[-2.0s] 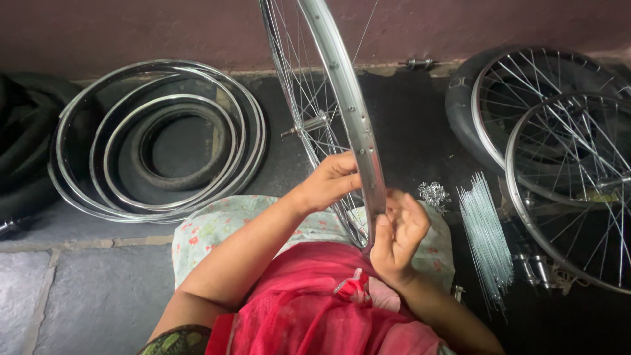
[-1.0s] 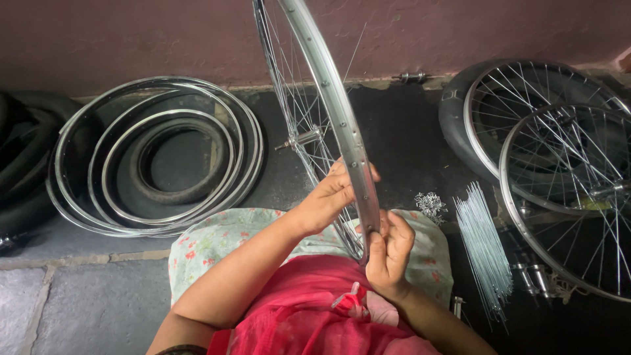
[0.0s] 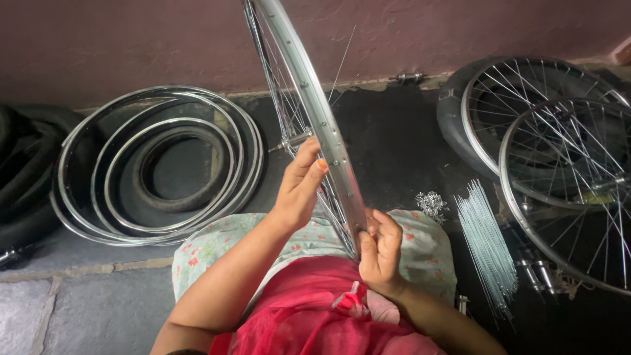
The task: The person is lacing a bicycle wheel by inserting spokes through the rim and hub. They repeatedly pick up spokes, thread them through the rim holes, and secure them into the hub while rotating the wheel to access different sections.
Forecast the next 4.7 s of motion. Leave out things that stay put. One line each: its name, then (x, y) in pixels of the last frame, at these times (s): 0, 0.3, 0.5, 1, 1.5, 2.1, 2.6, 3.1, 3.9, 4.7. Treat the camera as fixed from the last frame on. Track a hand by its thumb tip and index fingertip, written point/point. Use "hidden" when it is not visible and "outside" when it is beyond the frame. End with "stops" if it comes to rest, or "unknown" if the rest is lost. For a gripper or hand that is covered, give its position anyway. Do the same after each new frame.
partly laced silver bicycle wheel: (308, 134) (314, 131) (313, 130) (295, 123) (295, 132) (288, 129) (275, 129) (282, 127) (308, 135) (309, 133)
left hand: (323, 162)/(335, 149) (332, 170)/(329, 161) (335, 160)/(340, 161) (286, 172)/(266, 129) (245, 198)/(239, 155) (254, 206)/(244, 160) (234, 202)/(224, 154) (246, 206)/(239, 161) (268, 231)/(263, 183) (267, 233)/(264, 186)
right hand: (363, 235)/(376, 213) (359, 236)/(365, 216) (358, 236)/(365, 216) (295, 260)/(286, 225) (357, 131)/(372, 121) (314, 137)/(321, 119) (300, 183)/(304, 179) (301, 155)/(298, 147) (289, 169)/(277, 158) (296, 160)/(292, 154)

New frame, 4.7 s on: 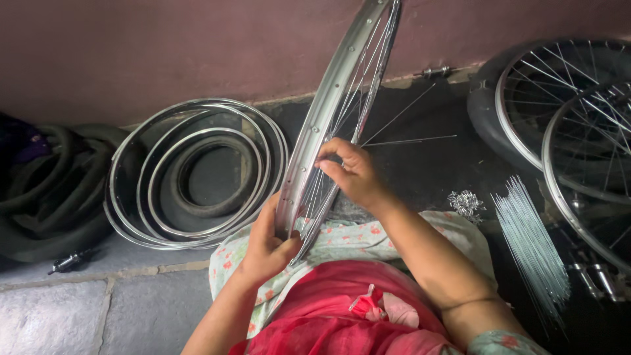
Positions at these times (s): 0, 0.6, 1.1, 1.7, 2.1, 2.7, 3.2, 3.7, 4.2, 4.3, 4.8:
partly laced silver bicycle wheel: (333, 136) (319, 134) (305, 136) (289, 132) (298, 133) (282, 131) (299, 127) (347, 136) (357, 137) (358, 136) (348, 139)
small metal spoke nipple: hidden hidden hidden hidden hidden hidden hidden (381, 264) (385, 267) (384, 267) (398, 239)
left hand: (295, 236)/(291, 191) (293, 225)/(272, 199) (265, 198)/(275, 163) (245, 229)/(248, 182) (235, 216)/(245, 165) (224, 208)/(228, 159) (302, 166)/(300, 145) (366, 196)/(381, 174) (395, 198)/(398, 193) (397, 193)/(401, 191) (388, 186)/(391, 188)
right hand: (321, 164)/(317, 158) (304, 159)/(303, 154) (309, 167)/(306, 154) (480, 209)/(483, 200) (473, 207)/(475, 208) (482, 210)/(483, 209) (389, 237)/(385, 235) (384, 267)/(383, 265) (389, 271)/(387, 268) (388, 271)/(386, 268) (425, 255)/(419, 249)

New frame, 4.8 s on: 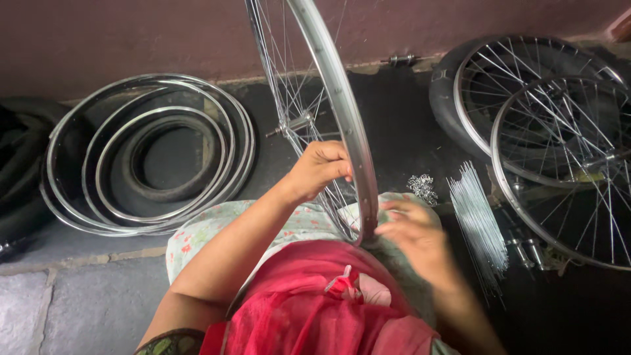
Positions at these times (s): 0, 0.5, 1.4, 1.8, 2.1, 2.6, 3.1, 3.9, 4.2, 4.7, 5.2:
small metal spoke nipple: (360, 219) (379, 176) hidden hidden hidden hidden hidden hidden hidden hidden hidden
right hand: (385, 235)/(380, 229) (388, 178)/(388, 171) (366, 168)/(368, 157) (365, 169)/(365, 162) (367, 169)/(366, 160) (374, 175)/(369, 167) (367, 173)/(363, 164) (357, 181)/(353, 171) (354, 184)/(350, 171) (370, 196)/(359, 172) (367, 198)/(391, 171)

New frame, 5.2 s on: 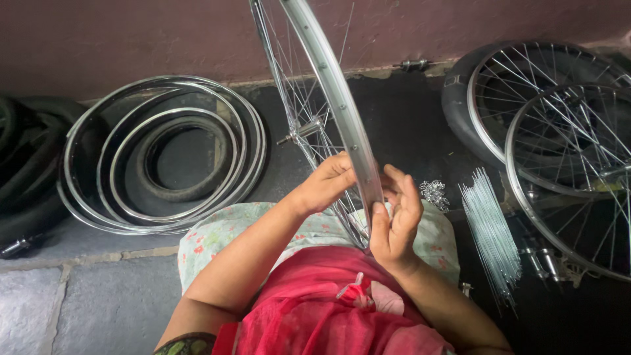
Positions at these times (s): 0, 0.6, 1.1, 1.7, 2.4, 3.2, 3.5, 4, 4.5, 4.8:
partly laced silver bicycle wheel: (320, 126) (316, 124) (318, 124) (323, 123) (324, 121) (308, 101) (275, 116) (280, 117) (293, 120) (293, 117)
left hand: (358, 175)/(373, 180) (363, 174)/(378, 169) (359, 180)/(363, 177) (343, 155)/(342, 145) (336, 121)/(344, 119) (314, 121)/(292, 73) (221, 155)/(218, 91) (218, 160)/(222, 97) (259, 168)/(257, 120) (253, 176)/(250, 125)
right hand: (380, 204)/(406, 177) (377, 209)/(408, 180) (377, 210)/(399, 181) (378, 208)/(395, 181) (377, 209)/(388, 184) (327, 200)/(334, 167) (312, 175)/(309, 160) (340, 78)/(368, 54) (292, 132)/(261, 109) (293, 111)/(312, 114)

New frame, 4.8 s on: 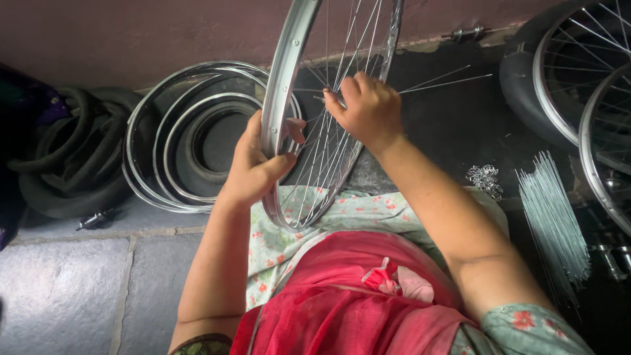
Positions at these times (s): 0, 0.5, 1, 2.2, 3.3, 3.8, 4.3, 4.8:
partly laced silver bicycle wheel: (330, 99) (332, 101) (332, 101) (302, 102) (296, 90) (303, 94) (345, 97) (371, 103)
small metal spoke nipple: hidden hidden hidden hidden hidden (511, 189) (384, 230) (389, 244)
left hand: (290, 160)/(287, 109) (284, 181)/(287, 139) (285, 180)/(287, 142) (259, 220)/(251, 199) (251, 182)/(251, 155) (262, 182)/(263, 155) (371, 151)/(365, 129) (399, 166)/(408, 164)
right hand: (331, 93)/(350, 95) (315, 129)/(305, 117) (323, 110)/(317, 112) (414, 149)/(414, 141) (490, 189)/(493, 191) (509, 182)/(512, 181) (389, 226)/(389, 223) (393, 243)/(390, 241)

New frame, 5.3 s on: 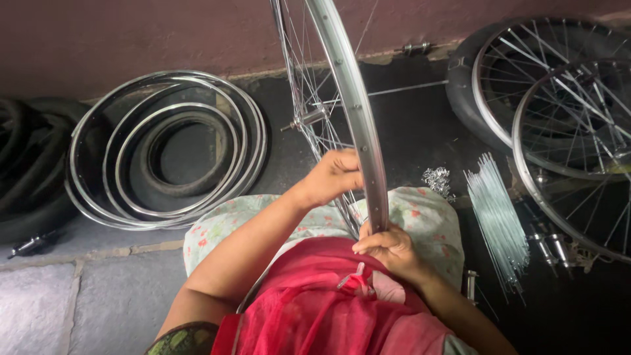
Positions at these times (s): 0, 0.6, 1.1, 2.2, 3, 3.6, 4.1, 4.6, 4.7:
small metal spoke nipple: (356, 252) (398, 186) hidden hidden hidden hidden hidden hidden hidden
left hand: (369, 182)/(377, 178) (371, 177)/(374, 176) (374, 174)/(377, 173) (369, 176)/(380, 168) (373, 181)/(380, 181) (366, 181)/(371, 182) (361, 177)/(373, 175) (361, 174)/(368, 180) (362, 170)/(369, 179)
right hand: (358, 250)/(356, 247) (406, 187)/(409, 180) (386, 176)/(383, 168) (384, 190)/(379, 181) (382, 205)/(383, 189) (361, 224)/(391, 197) (359, 225)/(388, 198) (355, 220)/(384, 193) (355, 219)/(383, 192)

